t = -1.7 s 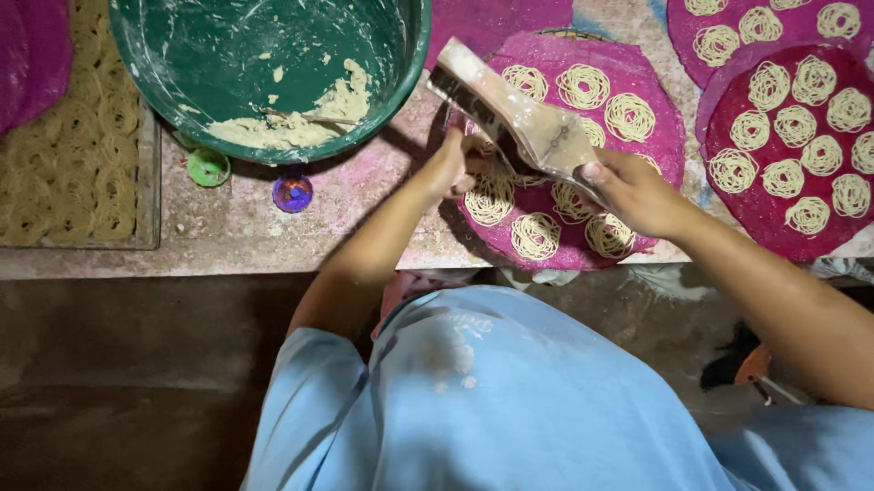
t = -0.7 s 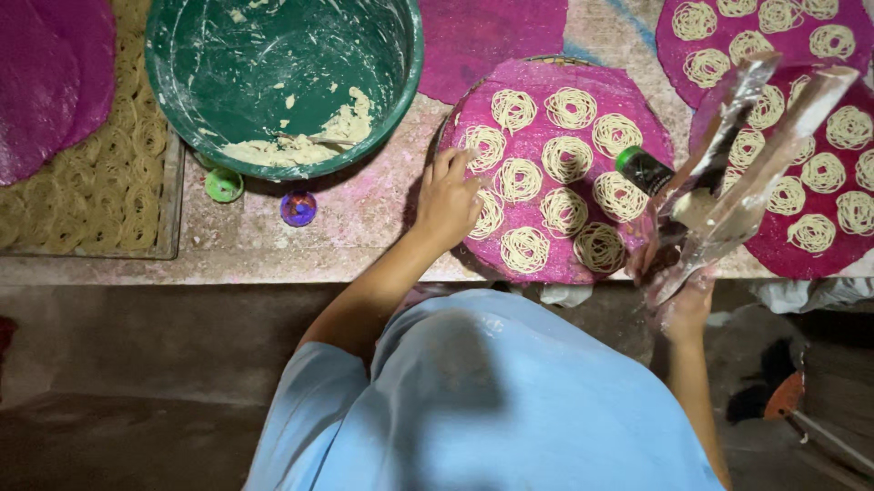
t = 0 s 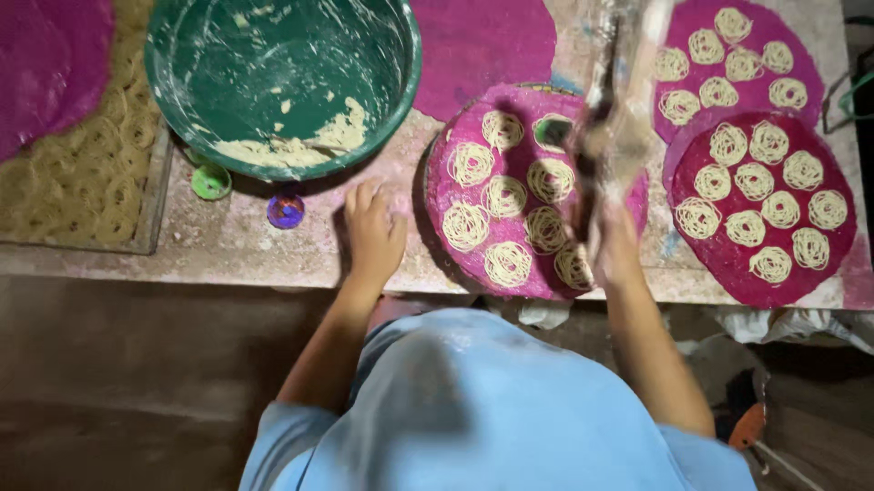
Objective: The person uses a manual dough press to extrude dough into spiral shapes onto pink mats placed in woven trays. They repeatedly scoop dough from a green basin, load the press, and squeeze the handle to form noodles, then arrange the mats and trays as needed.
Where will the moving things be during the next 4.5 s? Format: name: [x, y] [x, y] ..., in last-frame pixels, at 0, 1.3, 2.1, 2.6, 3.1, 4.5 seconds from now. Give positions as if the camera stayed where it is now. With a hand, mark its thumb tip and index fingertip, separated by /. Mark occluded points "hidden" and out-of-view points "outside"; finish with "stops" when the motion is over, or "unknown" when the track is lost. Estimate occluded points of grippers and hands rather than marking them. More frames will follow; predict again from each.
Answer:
wooden dough press: [610, 143] [436, 40] stops
pink mat full of dough spirals: [533, 191] [532, 201] [539, 194] [532, 197] [535, 199] [757, 226]
round woven bamboo tray: [529, 188] [529, 188] [529, 188] [529, 188] [529, 188] [553, 183]
left hand: [398, 213]/[390, 189] [422, 191]/[421, 172] [431, 179]/[426, 165] [430, 169]/[423, 154] [456, 140]/[449, 131] [555, 134]/[559, 116]
right hand: [609, 197]/[582, 191] [643, 176]/[651, 185] [658, 174]/[661, 176] [650, 180]/[657, 178] [660, 193]/[673, 182] [735, 144]/[741, 137]

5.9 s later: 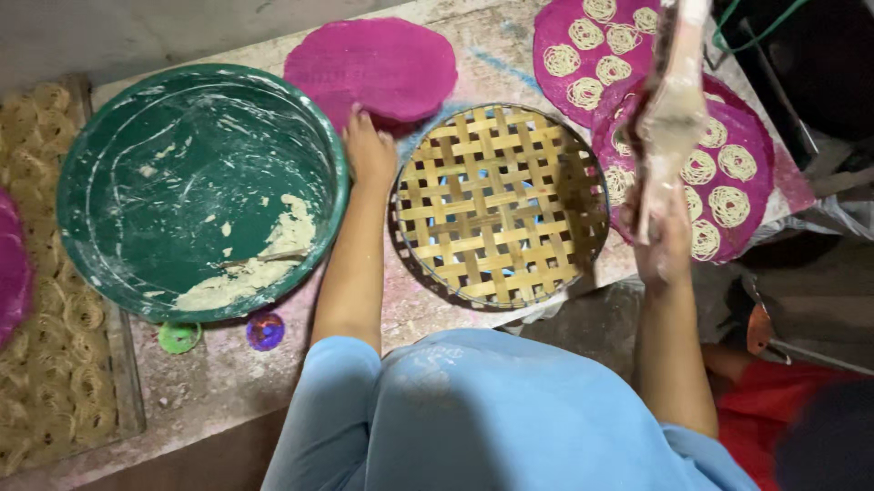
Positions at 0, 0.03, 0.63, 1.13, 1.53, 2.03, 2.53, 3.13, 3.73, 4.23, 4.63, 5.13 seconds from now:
wooden dough press: [669, 123] [683, 125] [678, 118] [598, 123] [567, 99] [580, 88] [490, 190] [465, 175] [456, 167] [472, 157] [437, 147] [422, 131]
round pink mat: [370, 72] [371, 69] [490, 184] [473, 194] [451, 154] [466, 166] stops
round woven bamboo tray: [498, 205] [498, 205] [498, 205] [481, 197] [457, 159] [467, 167] stops
left hand: [382, 129]/[370, 95] [382, 123]/[370, 88] [518, 280]/[526, 268] [459, 267]/[452, 248] [441, 227]/[421, 210] [435, 240]/[390, 238] [345, 146]/[391, 143] [349, 148]/[376, 155] [345, 138]/[368, 141] [423, 217]/[399, 183] [319, 114]/[343, 121] [320, 109]/[337, 125]
right hand: [658, 202]/[656, 162] [669, 208]/[669, 169] [649, 187]/[670, 153] [587, 181]/[604, 144] [549, 153]/[573, 113] [582, 165]/[570, 140] [540, 195]/[540, 241] [506, 178]/[537, 207] [501, 173]/[524, 194] [514, 167]/[510, 173] [482, 141]/[502, 178] [463, 123]/[488, 144]

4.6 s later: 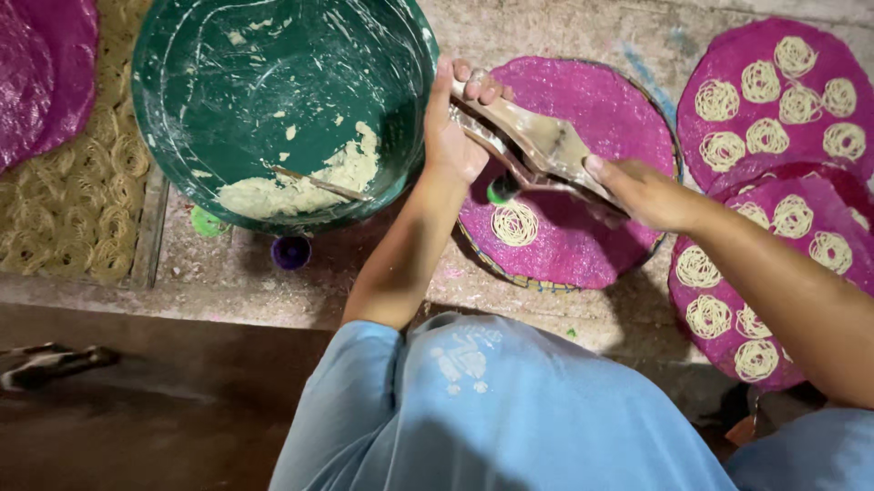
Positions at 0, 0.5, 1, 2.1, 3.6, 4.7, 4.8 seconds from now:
wooden dough press: [544, 150] [536, 124] [538, 110] [532, 188] [197, 144] [183, 88] [174, 65]
dough-covered metal spoon: [318, 183] [318, 183] [318, 183] [318, 183] hidden [346, 174] [357, 161]
left hand: [438, 62]/[459, 80] [439, 53]/[449, 77] [442, 38]/[449, 63] [510, 225]/[528, 165] [223, 143]/[212, 117] [212, 114]/[189, 70] [178, 87]/[182, 55]
right hand: [594, 162]/[592, 206] [584, 136]/[596, 165] [585, 125]/[596, 145] [586, 248]/[592, 207] [370, 208]/[373, 203] [343, 191]/[351, 174] [354, 180]/[364, 166]

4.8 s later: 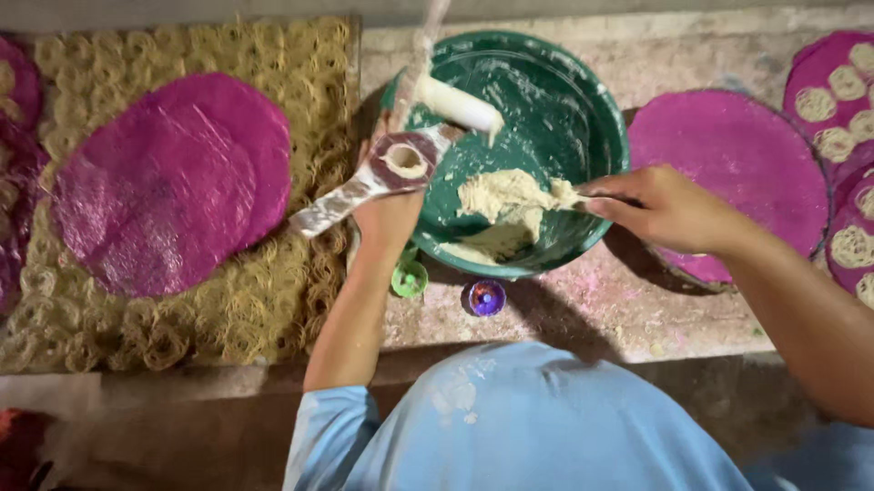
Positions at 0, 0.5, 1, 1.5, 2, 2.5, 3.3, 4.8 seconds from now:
wooden dough press: [407, 147] [487, 188] [477, 164] [480, 170] [477, 158] [484, 168] [471, 124] [803, 306]
dough-covered metal spoon: [567, 199] [518, 199] [509, 177] [512, 185] [525, 170] [522, 182] [537, 148] [547, 228]
left hand: [419, 164]/[405, 139] [502, 222]/[501, 197] [490, 194]/[489, 161] [491, 189]/[493, 146] [483, 174]/[498, 159] [503, 191]/[504, 169] [488, 145]/[457, 76] [759, 326]/[768, 300]
right hand: [588, 213]/[577, 201] [542, 203]/[534, 191] [541, 189]/[529, 176] [542, 193]/[526, 176] [571, 172]/[556, 161] [561, 189]/[548, 178] [544, 175]/[540, 151] outside

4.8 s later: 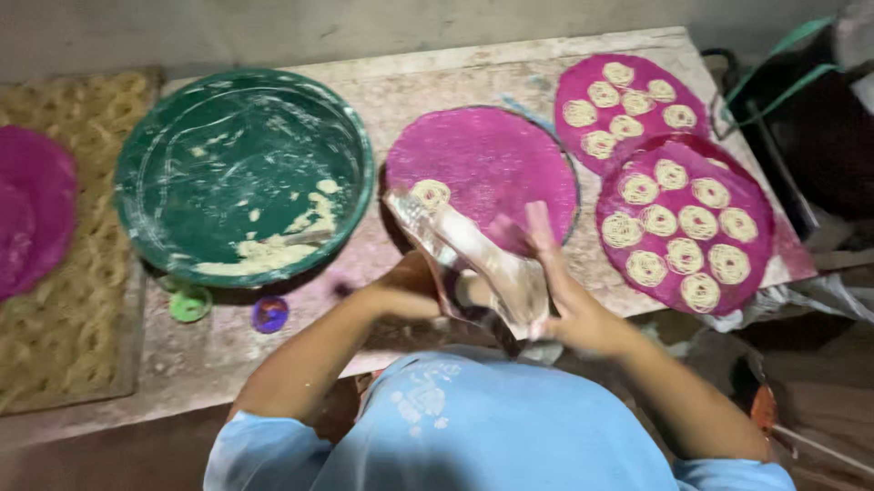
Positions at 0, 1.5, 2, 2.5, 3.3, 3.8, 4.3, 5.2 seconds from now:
wooden dough press: [489, 280] [581, 235] [503, 228] [486, 219] [488, 209] [506, 206] [464, 172] [462, 153]
round pink mat: [481, 184] [497, 214] [493, 206] stops
round woven bamboo tray: [482, 188] [495, 214] [492, 207] stops
left hand: [472, 305]/[486, 281] [433, 264]/[383, 237] [406, 176]/[427, 153] [389, 162]/[401, 163] [412, 161]/[442, 163] [425, 235]/[423, 208] [358, 119]/[387, 119] [363, 106]/[389, 105]
right hand: [535, 334]/[525, 234] [574, 309]/[575, 275] [568, 244]/[539, 284] [535, 234]/[544, 282] [532, 224]/[533, 252] [550, 225]/[537, 255] [507, 183]/[514, 224] [503, 162]/[519, 193]

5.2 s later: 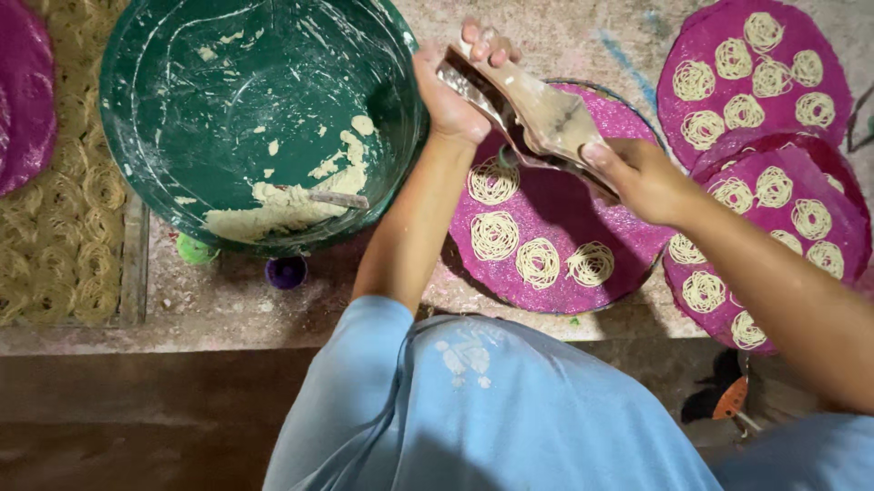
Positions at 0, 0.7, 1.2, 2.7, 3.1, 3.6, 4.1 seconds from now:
wooden dough press: [546, 127] [584, 123] [593, 186] [642, 163] [648, 198] [649, 183] [670, 179]
left hand: [432, 35]/[469, 41] [470, 175]/[472, 142] [495, 71]/[525, 105] [536, 167]/[544, 143] [572, 75]/[594, 115] [576, 67]/[592, 105] [596, 72]/[623, 95]
right hand: [594, 148]/[597, 185] [629, 160]/[605, 194] [631, 214]/[628, 254] [677, 203]/[657, 223] [691, 229]/[680, 263] [689, 216]/[679, 229] [707, 217]/[700, 243]

